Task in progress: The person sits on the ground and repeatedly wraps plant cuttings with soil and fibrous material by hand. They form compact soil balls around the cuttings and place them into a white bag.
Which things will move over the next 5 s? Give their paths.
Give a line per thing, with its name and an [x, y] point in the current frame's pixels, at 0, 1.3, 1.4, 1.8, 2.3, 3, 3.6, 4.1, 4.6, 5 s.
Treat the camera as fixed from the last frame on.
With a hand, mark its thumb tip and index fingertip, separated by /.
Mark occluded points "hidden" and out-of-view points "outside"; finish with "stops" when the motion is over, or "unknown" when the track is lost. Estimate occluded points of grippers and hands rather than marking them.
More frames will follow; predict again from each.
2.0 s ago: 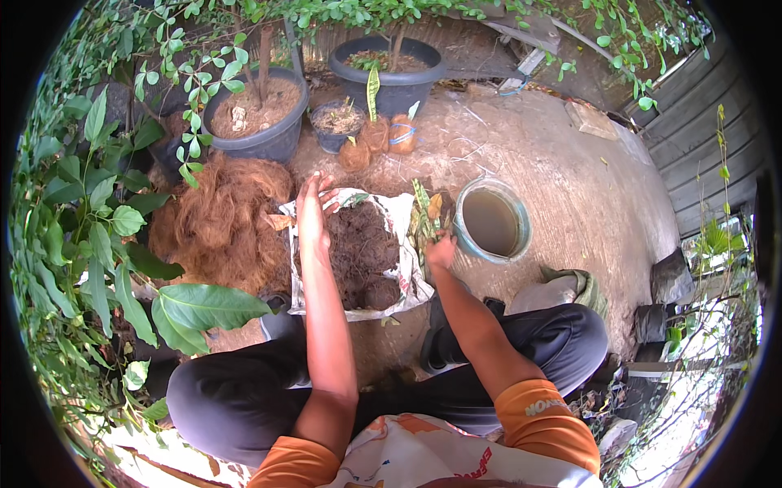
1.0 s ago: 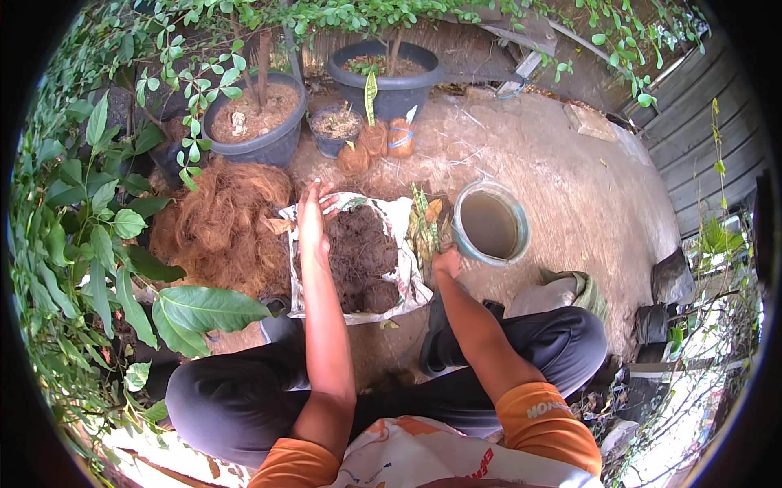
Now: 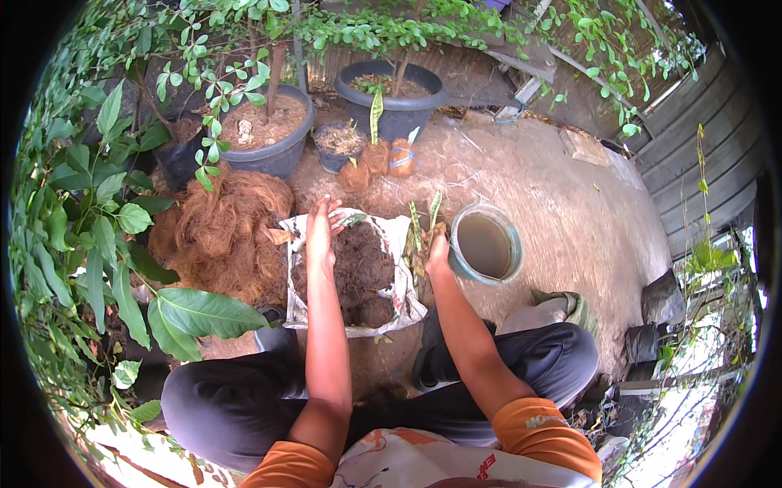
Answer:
variegated snake plant leaf cutting: [434, 213] [293, 188] [290, 190] [289, 193] [289, 191] [306, 191] [314, 191] stops
dark soil ball: hidden hidden hidden hidden hidden [370, 274] [376, 258] [369, 274] [363, 266] [382, 255]
left hand: [325, 197]/[330, 197] [298, 194]/[306, 194] [294, 195]/[303, 195] [291, 194]/[300, 193] [290, 195]/[299, 193] [306, 194]/[315, 192] [315, 195]/[323, 194] stops
right hand: [439, 227]/[432, 232] [367, 249]/[371, 240] [366, 262]/[372, 248] [375, 286]/[373, 257] [378, 287]/[377, 256] [376, 290]/[374, 258] [377, 251]/[389, 247] [362, 288]/[374, 264] [362, 278]/[365, 256] [374, 248]/[386, 243]

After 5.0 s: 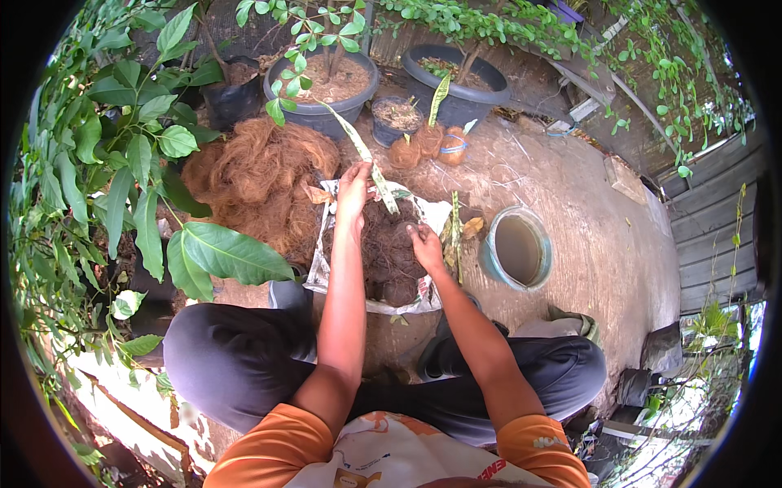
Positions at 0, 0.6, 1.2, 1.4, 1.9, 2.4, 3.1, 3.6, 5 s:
variegated snake plant leaf cutting: [368, 157] [364, 160] [365, 160] [360, 162] [365, 162] [366, 161] [375, 175] [391, 180] [400, 181]
dark soil ball: [414, 237] [390, 231] [393, 231] [388, 233] [390, 233] [393, 232] [390, 227] [386, 230] [392, 233]
left hand: [367, 162]/[376, 162] [365, 165]/[370, 165] [364, 166]/[372, 166] [362, 167]/[367, 166] [365, 165]/[374, 166] [366, 167]/[373, 167] [378, 182]/[377, 183] [390, 191]/[392, 190] [397, 202]/[398, 198]
right hand: [408, 228]/[420, 225] [390, 225]/[395, 224] [391, 227]/[390, 228] [388, 224]/[383, 229] [388, 228]/[388, 230] [392, 225]/[392, 225] [405, 213]/[393, 212] [401, 218]/[386, 213] [390, 217]/[382, 220]

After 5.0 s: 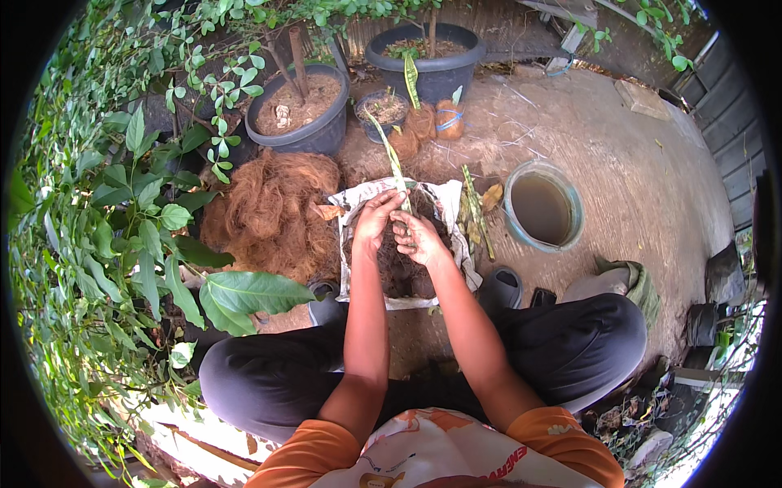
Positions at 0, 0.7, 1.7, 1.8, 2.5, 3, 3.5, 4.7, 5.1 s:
variegated snake plant leaf cutting: [397, 174] [388, 179] [392, 182] [394, 182] [394, 174] [398, 157] [399, 183] [465, 165] [465, 166]
dark soil ball: [404, 228] [401, 226] [401, 236] [403, 235] [404, 232] [407, 216] [409, 233] [451, 211] [453, 212]
left hand: [400, 196]/[402, 191] [392, 196]/[396, 193] [395, 208]/[398, 203] [395, 207]/[398, 203] [372, 185]/[386, 184] [356, 180]/[366, 180] [352, 185]/[358, 183] [420, 262]/[426, 238] [423, 253]/[422, 237]
right hand: [397, 214]/[391, 218] [414, 201]/[393, 205] [398, 212]/[389, 224] [408, 205]/[393, 220] [393, 211]/[396, 223] [392, 196]/[393, 206] [401, 207]/[399, 227] [466, 189]/[446, 198] [465, 188]/[445, 199]

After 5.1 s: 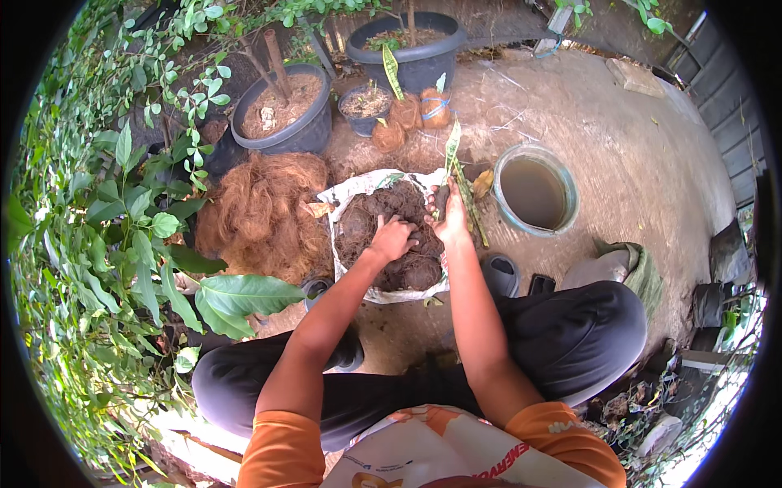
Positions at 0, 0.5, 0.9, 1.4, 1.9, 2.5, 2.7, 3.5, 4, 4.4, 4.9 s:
variegated snake plant leaf cutting: [451, 154] [449, 154] [451, 156] [453, 154] [453, 155] [441, 153] [434, 156] [436, 159] [424, 161] stops
dark soil ball: [442, 201] [439, 202] [441, 201] [442, 201] [443, 200] [426, 204] [420, 208] [418, 213] [409, 211] stops
left hand: [416, 245]/[414, 229] [384, 210]/[378, 198] [418, 229]/[410, 212] [431, 255]/[426, 240] [432, 246]/[424, 238] [393, 207]/[380, 201] [396, 206]/[381, 202] [403, 198]/[406, 200] [398, 197]/[389, 188] [396, 194]/[391, 187] [398, 190]/[388, 184]
right hand: [453, 177]/[433, 188] [448, 178]/[430, 190] [453, 177]/[435, 189] [455, 176]/[437, 190] [456, 176]/[435, 189] [439, 180]/[420, 190] [433, 184]/[415, 191] [431, 185]/[413, 189] [418, 190]/[402, 191] stops

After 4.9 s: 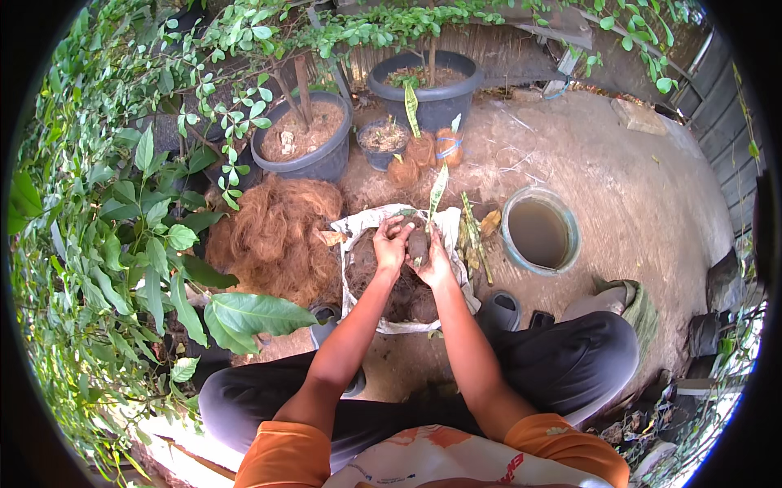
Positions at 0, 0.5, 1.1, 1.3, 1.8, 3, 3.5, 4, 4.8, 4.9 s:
variegated snake plant leaf cutting: [436, 198] [434, 194] [435, 185] [433, 186] [433, 190] [462, 172] [439, 171] [427, 167] [416, 176] [410, 172]
dark soil ball: [418, 244] [416, 240] [419, 241] [418, 241] [417, 245] [441, 230] [421, 234] [421, 238] [423, 244] [422, 237]
left hand: [412, 225]/[402, 218] [407, 218]/[397, 209] [414, 217]/[406, 208] [413, 217]/[404, 207] [409, 215]/[400, 204] [394, 241]/[393, 232] [407, 195]/[420, 201] [433, 211]/[417, 205] [426, 223]/[420, 207] [424, 219]/[422, 205]
right hand: [433, 225]/[419, 226] [432, 222]/[416, 220] [431, 221]/[418, 226] [430, 221]/[416, 227] [428, 225]/[416, 232] [458, 203]/[440, 212] [438, 211]/[420, 211] [445, 209]/[438, 206] [447, 210]/[423, 207] [444, 202]/[417, 205]

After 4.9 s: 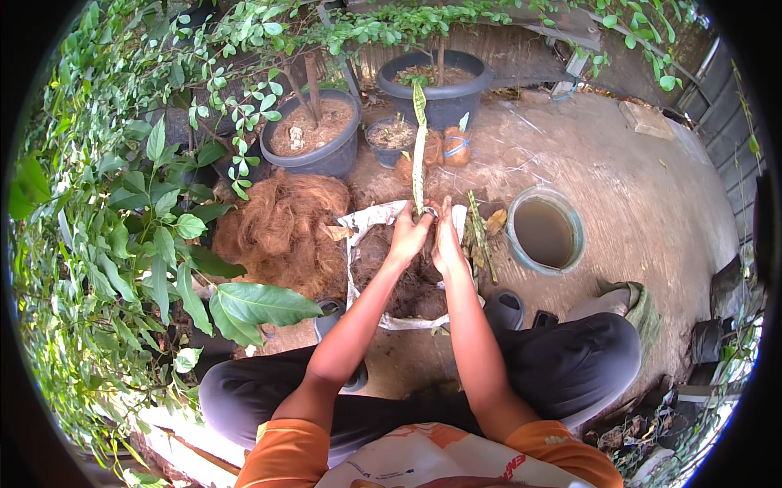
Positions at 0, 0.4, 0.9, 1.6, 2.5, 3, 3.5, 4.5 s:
variegated snake plant leaf cutting: [418, 168] [451, 168] [443, 191] [452, 192] [422, 173] [406, 184] [407, 184] [445, 194]
left hand: [431, 215]/[429, 201] [429, 202]/[414, 192] [425, 214]/[414, 200] [435, 226]/[438, 214] [433, 214]/[437, 217] [442, 225]/[436, 223] [442, 219]/[438, 211] [444, 229]/[446, 214]
right hand: [451, 200]/[424, 202] [452, 201]/[425, 199] [428, 220]/[415, 213] [445, 213]/[425, 211] [448, 207]/[438, 207] [465, 208]/[454, 204] [458, 203]/[445, 201] [446, 210]/[433, 204]

